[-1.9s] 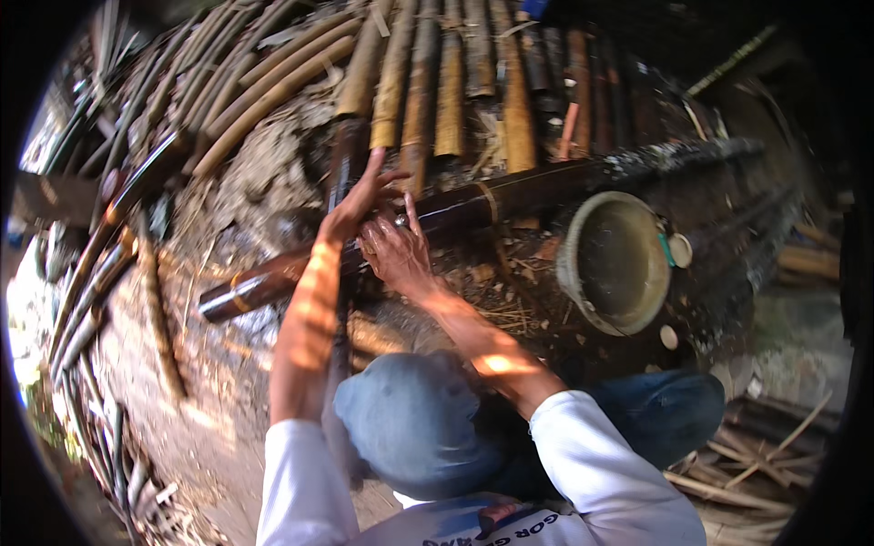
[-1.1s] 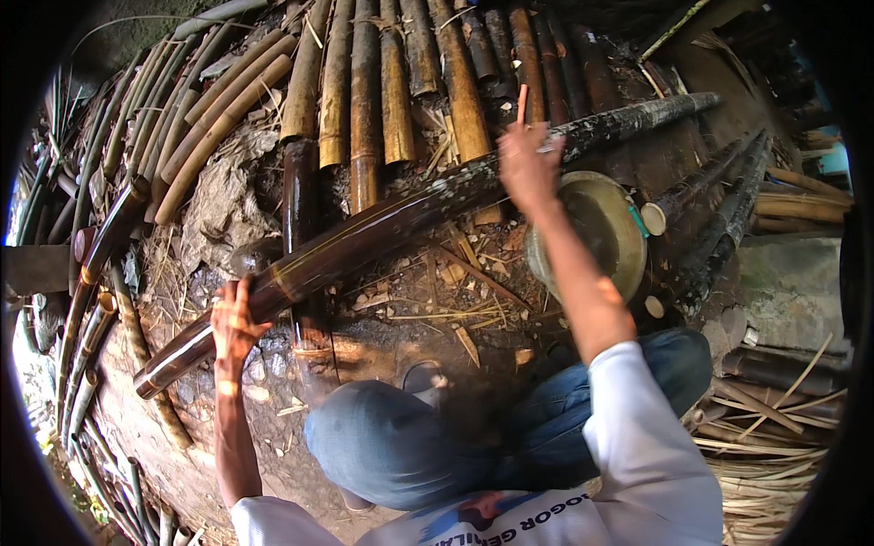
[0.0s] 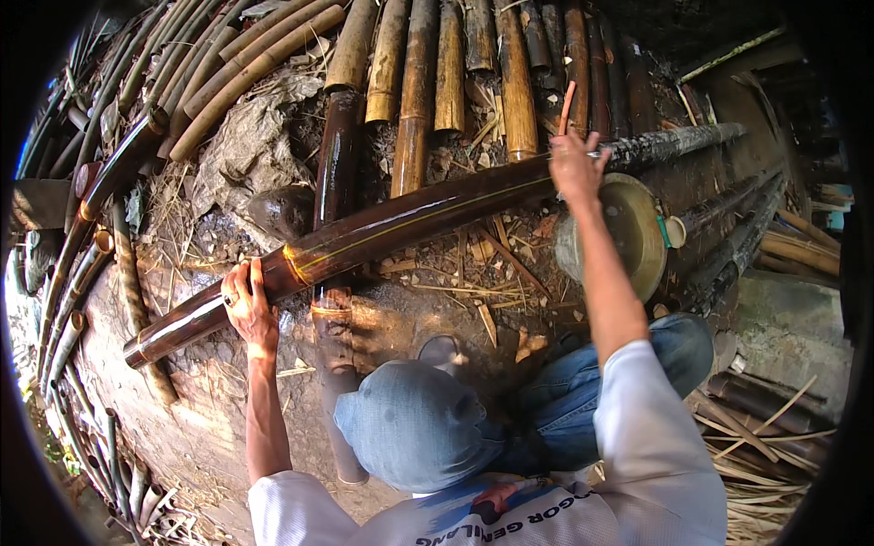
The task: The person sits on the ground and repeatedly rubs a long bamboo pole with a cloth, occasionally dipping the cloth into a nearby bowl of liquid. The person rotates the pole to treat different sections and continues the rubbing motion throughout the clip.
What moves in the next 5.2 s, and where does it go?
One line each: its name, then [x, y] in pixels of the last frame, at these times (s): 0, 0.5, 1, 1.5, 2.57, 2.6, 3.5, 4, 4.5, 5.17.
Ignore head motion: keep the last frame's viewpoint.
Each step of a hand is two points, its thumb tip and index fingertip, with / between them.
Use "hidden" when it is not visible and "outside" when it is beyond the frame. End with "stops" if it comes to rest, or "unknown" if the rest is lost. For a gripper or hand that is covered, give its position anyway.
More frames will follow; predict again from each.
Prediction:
long dark bamboo pole: [444, 207] [458, 195] [443, 202] [438, 185] [421, 190] [421, 191] [416, 181] [411, 187] [418, 194] [421, 203]
grey scrubbing cloth wad: [574, 161] [585, 164] [546, 167] [404, 199] [284, 252] [300, 242] [345, 209] [437, 169] [450, 160] [325, 245]
left hand: [262, 298]/[254, 259] [264, 298]/[251, 250] [276, 310]/[262, 256] [266, 310]/[238, 249] [264, 301]/[244, 247] [262, 303]/[240, 246] [248, 300]/[233, 255] [246, 297]/[228, 250] [256, 309]/[228, 261] [249, 315]/[224, 275]
right hand: [555, 141]/[553, 136] [574, 126]/[578, 122] [524, 145]/[528, 136] [377, 194]/[376, 180] [282, 238]/[282, 206] [278, 245]/[275, 211] [323, 198]/[329, 185] [408, 166]/[410, 168] [417, 161]/[425, 168] [309, 236]/[309, 215]

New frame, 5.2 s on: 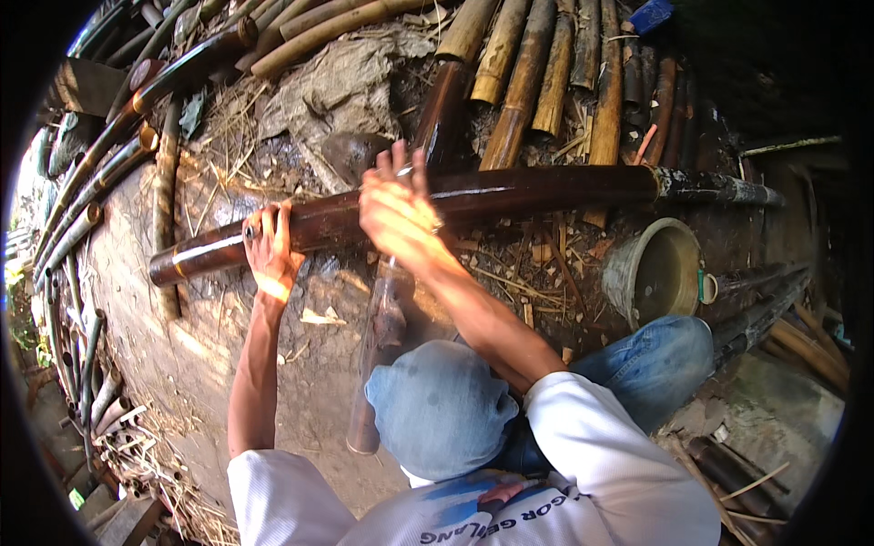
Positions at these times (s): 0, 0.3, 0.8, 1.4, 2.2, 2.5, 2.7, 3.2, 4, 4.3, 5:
long dark bamboo pole: [505, 191] [503, 196] [505, 186] [506, 196] [515, 169] [522, 171] [520, 175] [523, 174] [500, 168] [501, 171] [508, 160]
grey scrubbing cloth wad: [403, 202] [570, 186] [603, 179] [597, 180] [426, 181] [619, 161] [437, 193] [468, 179] [315, 207] [491, 166] [303, 199]
left hand: [295, 250]/[286, 200] [294, 248]/[285, 204] [301, 243]/[286, 194] [303, 271]/[324, 240] [309, 238]/[288, 189] [284, 251]/[263, 190] [277, 257]/[258, 209] [289, 247]/[261, 203] [223, 214]/[218, 210] [238, 206]/[249, 207] [247, 192]/[260, 190]
right hand: [390, 188]/[396, 168] [542, 161]/[547, 167] [598, 152]/[590, 153] [580, 157]/[584, 152] [391, 184]/[393, 164] [608, 135]/[605, 130] [377, 194]/[378, 180] [432, 165]/[436, 161] [281, 217]/[278, 193] [461, 147]/[461, 144] [270, 205]/[268, 190]

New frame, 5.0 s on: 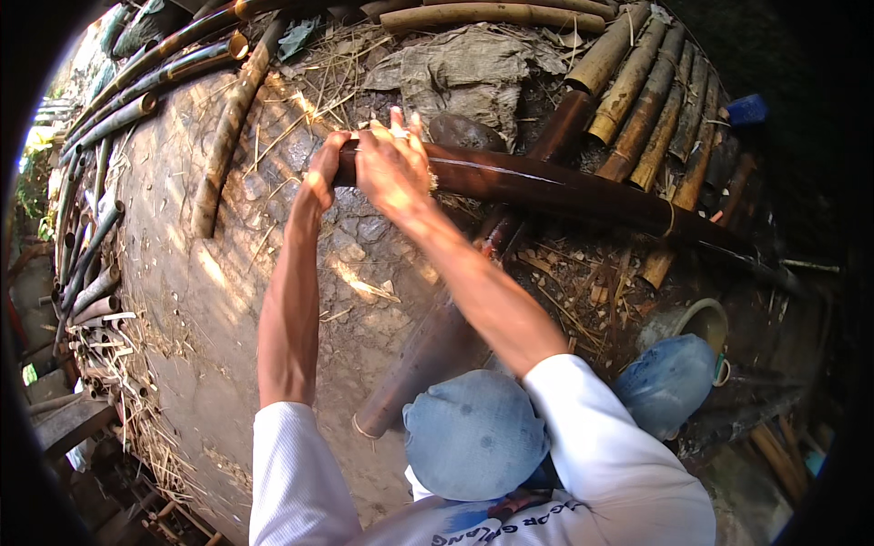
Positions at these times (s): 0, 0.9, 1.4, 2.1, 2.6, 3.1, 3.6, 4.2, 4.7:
long dark bamboo pole: [608, 202] [599, 201] [609, 200] [610, 200] [609, 196] [606, 198] [654, 215] [647, 221] [596, 222]
grey scrubbing cloth wad: [407, 164] [401, 155] [625, 215] [669, 347] [458, 184] [601, 213] [623, 207] [603, 225] [649, 233]
left hand: [345, 135]/[356, 137] [338, 140]/[361, 133] [339, 130]/[357, 135] [335, 126]/[346, 134] [301, 126]/[352, 128] [298, 130]/[352, 133] [561, 218]/[565, 157] [447, 218]/[457, 148] [325, 220]/[332, 151]
right hand: [370, 156]/[372, 141] [356, 148]/[356, 140] [631, 175]/[628, 175] [677, 331]/[675, 327] [398, 157]/[406, 134] [605, 176]/[608, 172] [603, 181]/[607, 174] [560, 194]/[565, 175] [613, 205]/[623, 191]

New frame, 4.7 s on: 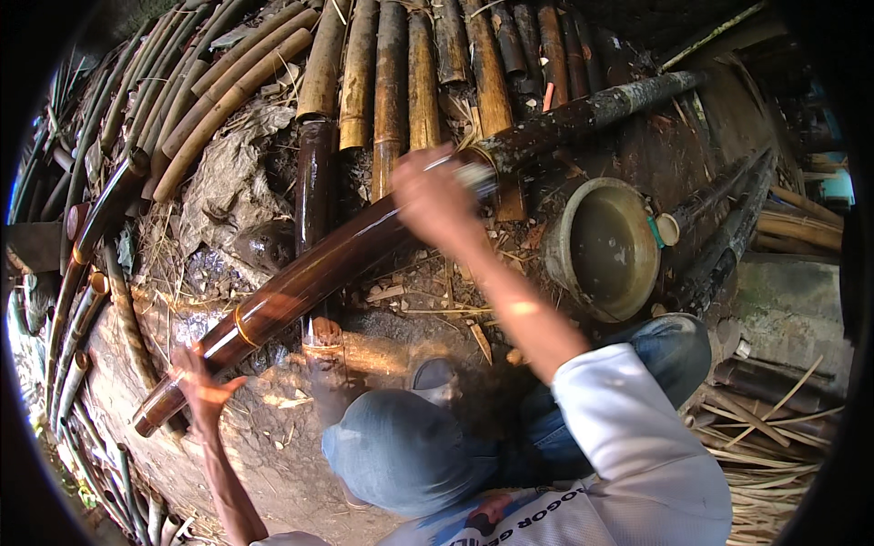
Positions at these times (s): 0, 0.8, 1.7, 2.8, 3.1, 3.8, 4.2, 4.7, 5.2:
long dark bamboo pole: [430, 202] [440, 200] [447, 201] [454, 207] [449, 206] [449, 190] [439, 195] [426, 204] [416, 215]
grey scrubbing cloth wad: [467, 180] [515, 168] [420, 216] [422, 218] [580, 148] [482, 180] [582, 142] [548, 161] [470, 200]
left hand: [228, 378]/[188, 336] [245, 337]/[231, 318] [263, 347]/[233, 304] [265, 342]/[235, 300] [257, 340]/[234, 295] [244, 297]/[223, 262] [257, 310]/[222, 264] [253, 322]/[222, 269] [256, 320]/[225, 280]
right hand: [409, 189]/[412, 167] [481, 169]/[480, 158] [360, 234]/[363, 224] [361, 240]/[369, 235] [556, 122]/[548, 131] [419, 178]/[425, 179] [557, 128]/[555, 129] [526, 144]/[523, 138] [414, 191]/[421, 175]

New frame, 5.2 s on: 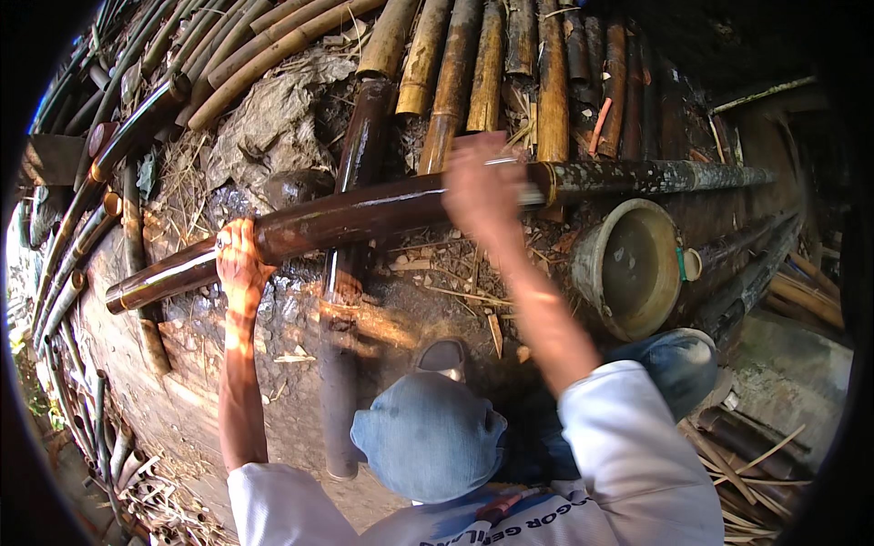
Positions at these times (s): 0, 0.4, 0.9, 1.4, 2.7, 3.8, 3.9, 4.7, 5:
long dark bamboo pole: [457, 194] [446, 191] [453, 181] [482, 189] [406, 171] [449, 159] [446, 159] [430, 153] [433, 154]
grey scrubbing cloth wad: [516, 191] [349, 220] [563, 180] [578, 183] [647, 242] [546, 156] [564, 157] [446, 154] [446, 154]
left hand: [271, 267]/[249, 219] [266, 245]/[250, 213] [277, 255]/[248, 204] [248, 251]/[239, 216] [276, 236]/[253, 197] [420, 226]/[398, 131] [438, 221]/[410, 123] [452, 188]/[417, 123] [456, 191]/[417, 121]
right hand: [464, 170]/[473, 156] [313, 222]/[304, 196] [504, 156]/[507, 160] [542, 158]/[545, 150] [669, 205]/[657, 202] [478, 142]/[480, 141] [513, 136]/[518, 133] [324, 402]/[303, 391] [320, 465]/[309, 410]

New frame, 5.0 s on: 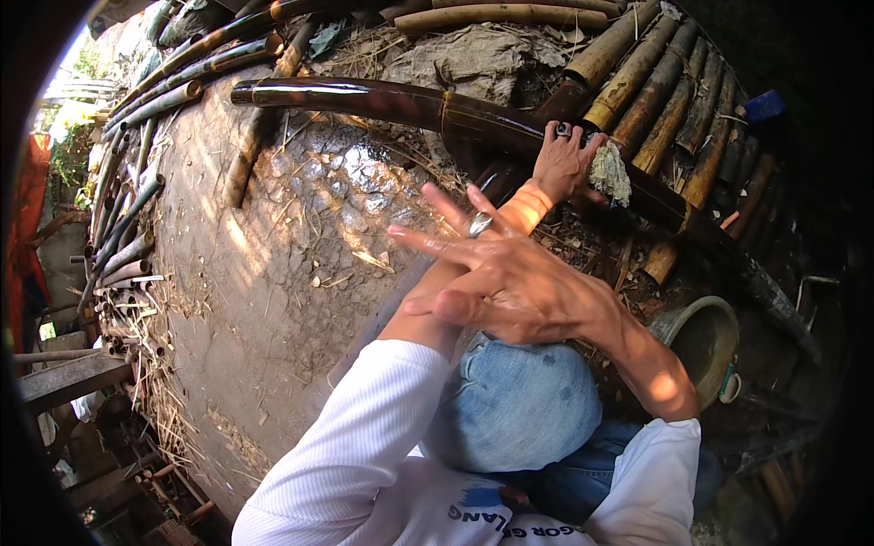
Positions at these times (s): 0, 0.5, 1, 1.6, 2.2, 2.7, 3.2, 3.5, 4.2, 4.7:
long dark bamboo pole: [601, 167] [603, 167] [612, 176] [608, 172] [641, 203] [664, 230] [589, 216] [579, 218] [586, 228] [594, 213]
grey scrubbing cloth wad: [609, 173] [602, 163] [621, 146] [697, 264] [726, 345] [720, 346] [702, 256] [500, 177] [656, 258] [603, 212]
left hand: [602, 206]/[602, 135] [593, 199]/[591, 126] [584, 188]/[583, 129] [605, 187]/[591, 137] [590, 218]/[611, 157] [538, 204]/[567, 156] [399, 183]/[425, 130] [396, 184]/[418, 130] [396, 183]/[412, 137] [418, 174]/[432, 109]
right hand: [443, 319]/[421, 283] [599, 168]/[615, 149] [617, 143]/[630, 122] [391, 274]/[384, 267] [743, 324]/[737, 318] [736, 351]/[729, 328] [695, 226]/[690, 230] [495, 158]/[516, 145] [648, 221]/[655, 215] [598, 188]/[599, 187]

